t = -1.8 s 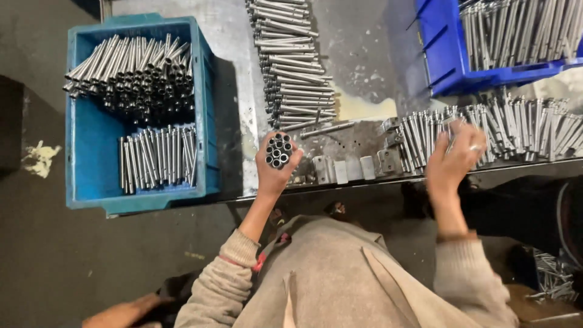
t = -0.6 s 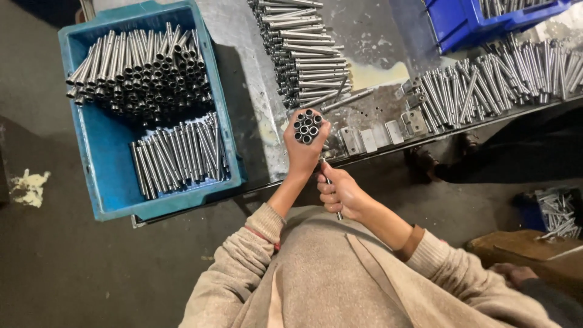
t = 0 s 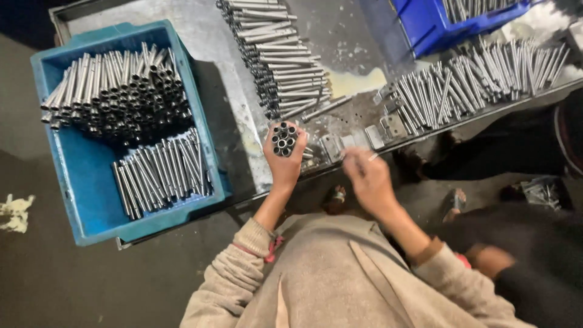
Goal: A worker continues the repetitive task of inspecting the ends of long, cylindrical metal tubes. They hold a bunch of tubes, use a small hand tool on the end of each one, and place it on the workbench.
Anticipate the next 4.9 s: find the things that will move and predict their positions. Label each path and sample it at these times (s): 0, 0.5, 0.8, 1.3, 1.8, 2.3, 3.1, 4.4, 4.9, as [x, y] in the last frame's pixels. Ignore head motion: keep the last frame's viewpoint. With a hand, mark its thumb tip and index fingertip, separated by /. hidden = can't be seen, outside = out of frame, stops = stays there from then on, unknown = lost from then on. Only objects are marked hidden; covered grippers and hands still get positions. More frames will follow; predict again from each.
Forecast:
bunch of metal tubes: [284, 139] [278, 134] [281, 132] [295, 147] [307, 141] [296, 135] [288, 152] [285, 140] [281, 142]
metal tube: hidden hidden hidden hidden [319, 131] [317, 188] [361, 152] hidden hidden
left hand: [305, 129]/[300, 128] [299, 125]/[293, 126] [304, 123]/[298, 127] [313, 138]/[307, 134] [333, 136]/[321, 126] [320, 127]/[312, 126] [306, 138]/[304, 134] [300, 127]/[299, 128] [294, 128]/[302, 134]
right hand: [348, 160]/[343, 158] [335, 158]/[338, 155] [343, 162]/[341, 153] [443, 85]/[446, 62] [324, 137]/[313, 125] [312, 173]/[307, 186] [340, 161]/[342, 158] [306, 174]/[303, 188] [312, 202]/[300, 200]

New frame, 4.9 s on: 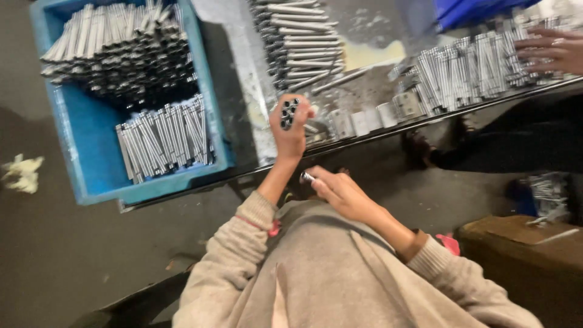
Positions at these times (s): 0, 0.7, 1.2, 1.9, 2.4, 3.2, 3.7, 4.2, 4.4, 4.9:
bunch of metal tubes: [289, 114] [294, 116] [308, 119] [317, 106] [310, 112] [309, 118] [317, 108] [317, 99] [310, 98] [306, 104]
metal tube: [312, 178] [380, 140] hidden hidden hidden hidden hidden hidden hidden hidden
metal tube: hidden hidden hidden [334, 161] [374, 141] hidden hidden hidden hidden hidden
metal tube: hidden hidden hidden hidden hidden hidden hidden [336, 161] [323, 162] [380, 113]
left hand: [303, 99]/[311, 107] [318, 102]/[307, 103] [333, 107]/[322, 101] [334, 94]/[328, 91] [331, 100]/[328, 97] [330, 105]/[326, 100] [339, 94]/[337, 94] [338, 85]/[341, 88] [324, 83]/[330, 86] [322, 92]/[326, 92]
right hand: [317, 181]/[304, 178] [360, 148]/[358, 145] [384, 92]/[374, 82] [332, 149]/[323, 162] [374, 142]/[366, 135] [441, 71]/[480, 44] [362, 104]/[355, 107] [331, 132]/[327, 151] [319, 161]/[320, 174] [357, 120]/[359, 117]

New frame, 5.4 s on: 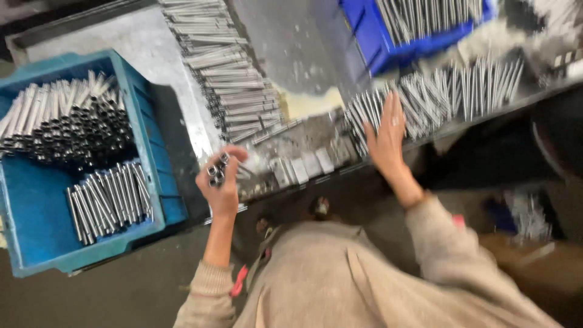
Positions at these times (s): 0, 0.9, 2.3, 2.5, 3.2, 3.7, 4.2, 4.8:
bunch of metal tubes: [219, 170] [226, 163] [211, 166] [211, 167] [225, 157] [224, 154] [219, 157] [224, 151]
metal tube: hidden [268, 204] [330, 155] hidden hidden hidden hidden hidden
metal tube: hidden hidden hidden hidden [268, 198] [262, 205] [253, 211] [302, 162]
left hand: [238, 153]/[244, 153] [244, 149]/[246, 154] [221, 152]/[231, 157] [226, 152]/[230, 156] [231, 139]/[249, 143] [228, 140]/[248, 147] [218, 144]/[225, 129] [237, 143]/[233, 135]
right hand: [366, 122]/[388, 94] [271, 201]/[262, 210] [314, 163]/[313, 163] [369, 106]/[388, 81] [263, 185]/[256, 200] [257, 182]/[253, 198] [258, 209]/[246, 208] [283, 168]/[287, 164]

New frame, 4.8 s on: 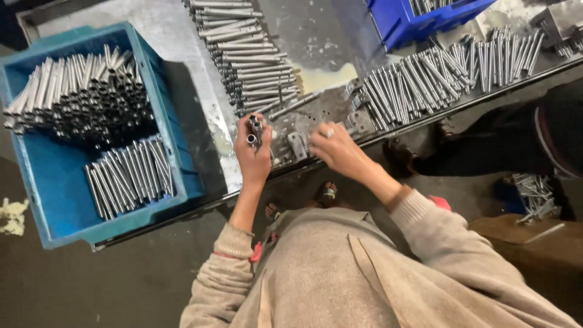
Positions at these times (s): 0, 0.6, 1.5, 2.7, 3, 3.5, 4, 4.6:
bunch of metal tubes: [254, 133] [247, 134] [263, 140] [244, 128] [242, 134] [244, 128] hidden hidden
metal tube: hidden hidden [287, 182] [328, 135] [329, 150] hidden hidden hidden
left hand: [268, 124]/[263, 116] [253, 126]/[258, 108] [257, 123]/[284, 125] [229, 122]/[260, 114] [223, 125]/[252, 114] [228, 122]/[250, 101] [256, 120]/[280, 112] [221, 121]/[262, 100]
right hand: [311, 151]/[314, 147] [322, 112]/[317, 107] [280, 158]/[274, 173] [307, 146]/[306, 142] [313, 158]/[313, 153] [313, 112]/[306, 94] [258, 145]/[261, 137] [280, 167]/[270, 178]

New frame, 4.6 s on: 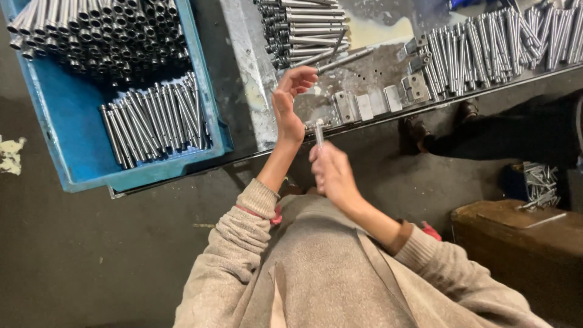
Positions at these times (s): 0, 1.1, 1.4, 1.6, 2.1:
metal tube: [321, 144] [357, 130] [368, 117] [370, 115] [358, 115]
left hand: [274, 91]/[316, 70] [279, 89]/[313, 84] [268, 90]/[303, 83] [265, 91]/[296, 83] [304, 88]/[301, 87]
right hand: [324, 148]/[310, 159] [368, 139]/[355, 126] [348, 125]/[347, 120] [345, 123]/[345, 118] [332, 121]/[335, 115]

